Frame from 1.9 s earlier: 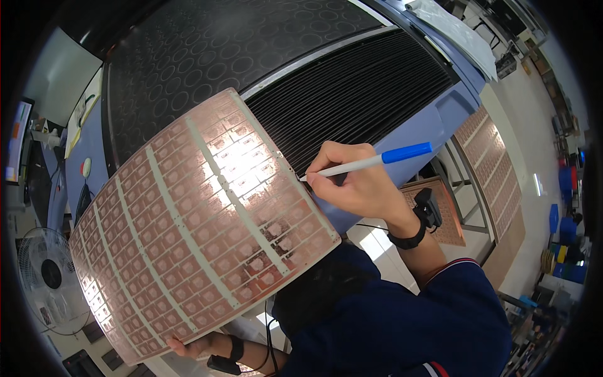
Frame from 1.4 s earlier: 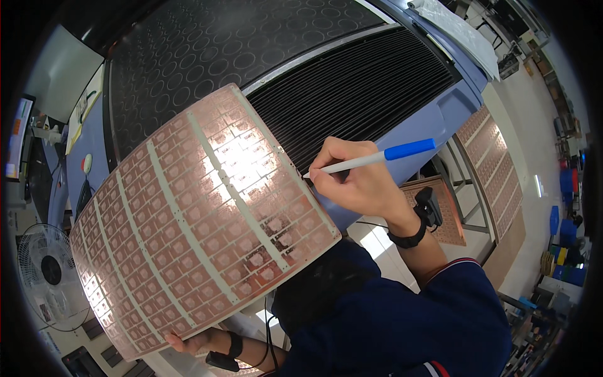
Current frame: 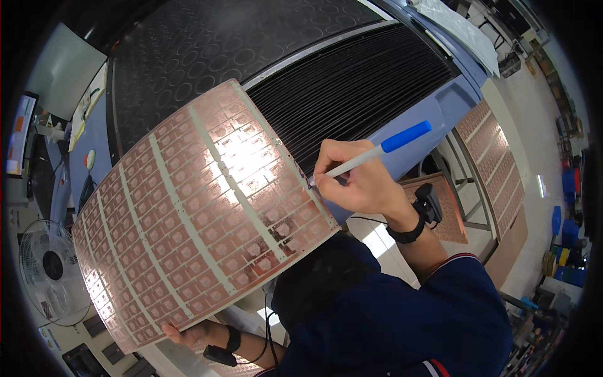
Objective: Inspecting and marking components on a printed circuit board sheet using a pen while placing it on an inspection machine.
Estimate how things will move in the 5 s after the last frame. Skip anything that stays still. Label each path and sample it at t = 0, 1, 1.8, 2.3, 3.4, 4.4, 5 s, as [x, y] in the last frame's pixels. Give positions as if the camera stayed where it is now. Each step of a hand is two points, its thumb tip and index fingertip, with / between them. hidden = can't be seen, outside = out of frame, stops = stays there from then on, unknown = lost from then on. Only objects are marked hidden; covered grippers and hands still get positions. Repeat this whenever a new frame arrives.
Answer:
white pen with blue cap: [371, 155] [398, 120] [401, 125] [404, 121] [471, 194] [559, 182] [262, 81]
copper circuit board sheet: [188, 219] [201, 368] [231, 353] [219, 358] [213, 367] stops
copper circuit board sheet: [493, 162] [493, 162] [493, 162] [493, 162] [488, 160] [503, 4] [178, 72]
left hand: [159, 326]/[146, 304] outside/[246, 374] [266, 364]/[266, 358] [239, 334]/[225, 339] [211, 321]/[202, 318] [176, 301]/[167, 283] [179, 301]/[173, 283]
right hand: [321, 180]/[326, 179] [364, 127]/[369, 128] [364, 131]/[371, 133] [367, 128]/[372, 129] [480, 198]/[483, 188] [568, 114]/[558, 90] [229, 86]/[235, 78]

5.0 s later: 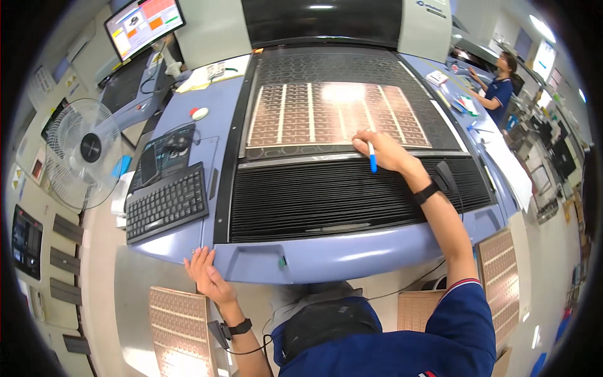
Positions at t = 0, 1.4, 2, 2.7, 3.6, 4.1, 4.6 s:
white pen with blue cap: [372, 156] [367, 172] [458, 92] [517, 101] [535, 116] [437, 103] [430, 103]
copper circuit board sheet: [334, 115] [329, 120] [308, 54] hidden hidden hidden hidden
left hand: [207, 267]/[210, 251] [173, 218]/[154, 213] [438, 130]/[415, 107] [475, 170]/[470, 150] [469, 94]/[462, 88] [411, 114]/[404, 111] [408, 133]/[400, 128]
right hand: [353, 146]/[355, 143] [351, 162]/[352, 152] [415, 36]/[401, 24] [476, 50]/[456, 39] [488, 74]/[476, 66] [402, 88]/[396, 88] [399, 94]/[394, 93]

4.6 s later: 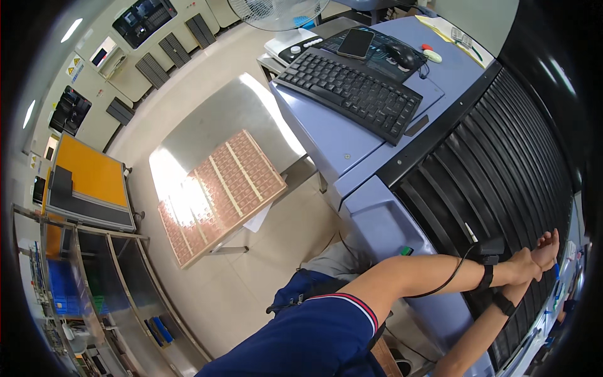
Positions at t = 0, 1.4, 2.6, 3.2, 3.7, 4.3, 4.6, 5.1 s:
white pen with blue cap: [556, 266] [544, 257] [532, 252] [526, 240] [535, 252] [525, 235] [522, 229] [503, 228]
left hand: [538, 273]/[538, 260] [527, 285]/[530, 263] [527, 286]/[521, 283] [527, 285]/[519, 287] [523, 288]/[520, 286] [518, 274]/[505, 272] [492, 162]/[483, 154] [473, 157]/[465, 131]
right hand: [553, 233]/[551, 226] [552, 227]/[551, 218] [549, 227]/[547, 220] [538, 217]/[538, 212] [548, 222]/[546, 217] [538, 215]/[538, 207] [527, 220]/[535, 213] [495, 217]/[509, 211]

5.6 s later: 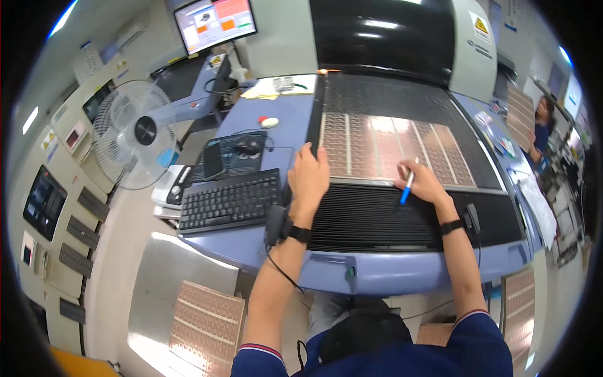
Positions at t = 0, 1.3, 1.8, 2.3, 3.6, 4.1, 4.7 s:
white pen with blue cap: [409, 184] [454, 159] [413, 195] [406, 201] [387, 164] [366, 199] [368, 215]
copper circuit board sheet: [394, 149] [408, 128] [404, 151] [404, 151] [446, 115] hidden hidden
left hand: [322, 149]/[308, 147] [357, 177]/[346, 161] [345, 179]/[333, 167] [331, 180]/[314, 178] [461, 241]/[443, 213] [449, 246]/[430, 203] [443, 232]/[435, 214]
right hand: [397, 186]/[403, 167] [437, 150]/[423, 155] [404, 185]/[408, 178] [395, 198]/[400, 183] [387, 138]/[390, 127] [364, 177]/[358, 172] [358, 191]/[356, 186]

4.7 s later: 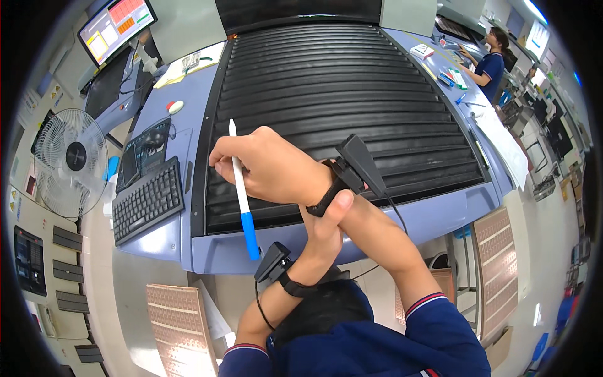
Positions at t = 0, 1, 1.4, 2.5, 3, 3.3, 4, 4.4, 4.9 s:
white pen with blue cap: [241, 191] [208, 224] [212, 217] [246, 198] [346, 121] [338, 141] [352, 133] [346, 144] [344, 145]
left hand: [345, 196]/[342, 170] [288, 228]/[305, 168] [306, 227]/[299, 169] [380, 225]/[366, 186] [316, 184]/[304, 172] [263, 141]/[260, 134] [248, 132]/[242, 131] [245, 138]/[238, 138] [240, 142]/[235, 144]
right hand: [222, 168]/[219, 162] [197, 207]/[190, 200] [201, 200]/[196, 193] [224, 170]/[223, 167] [319, 104]/[316, 100] [319, 123]/[318, 120] [326, 119]/[324, 119] [326, 124]/[324, 124] [327, 125]/[327, 122]

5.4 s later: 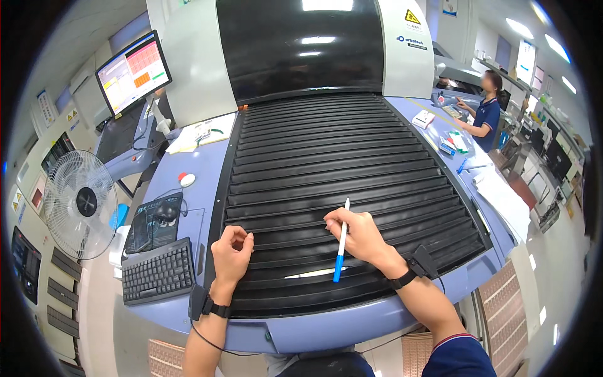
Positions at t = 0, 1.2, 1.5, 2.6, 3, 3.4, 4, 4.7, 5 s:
white pen with blue cap: [342, 241] [372, 196] [366, 198] [400, 289] [395, 295] [401, 297] [401, 300] stops
copper circuit board sheet: hidden [287, 191] [293, 188] [239, 280] [241, 285] stops
left hand: [249, 234]/[245, 236] [260, 228]/[248, 226] [226, 210]/[208, 194] [185, 339]/[158, 314] [181, 341]/[152, 316] stops
right hand: [329, 223]/[329, 219] [354, 196]/[357, 184] [351, 195]/[353, 177] [362, 291]/[361, 288] [361, 296]/[361, 296] [363, 301]/[364, 301] [363, 300]/[361, 299] [362, 303]/[362, 302] [364, 307]/[364, 307]

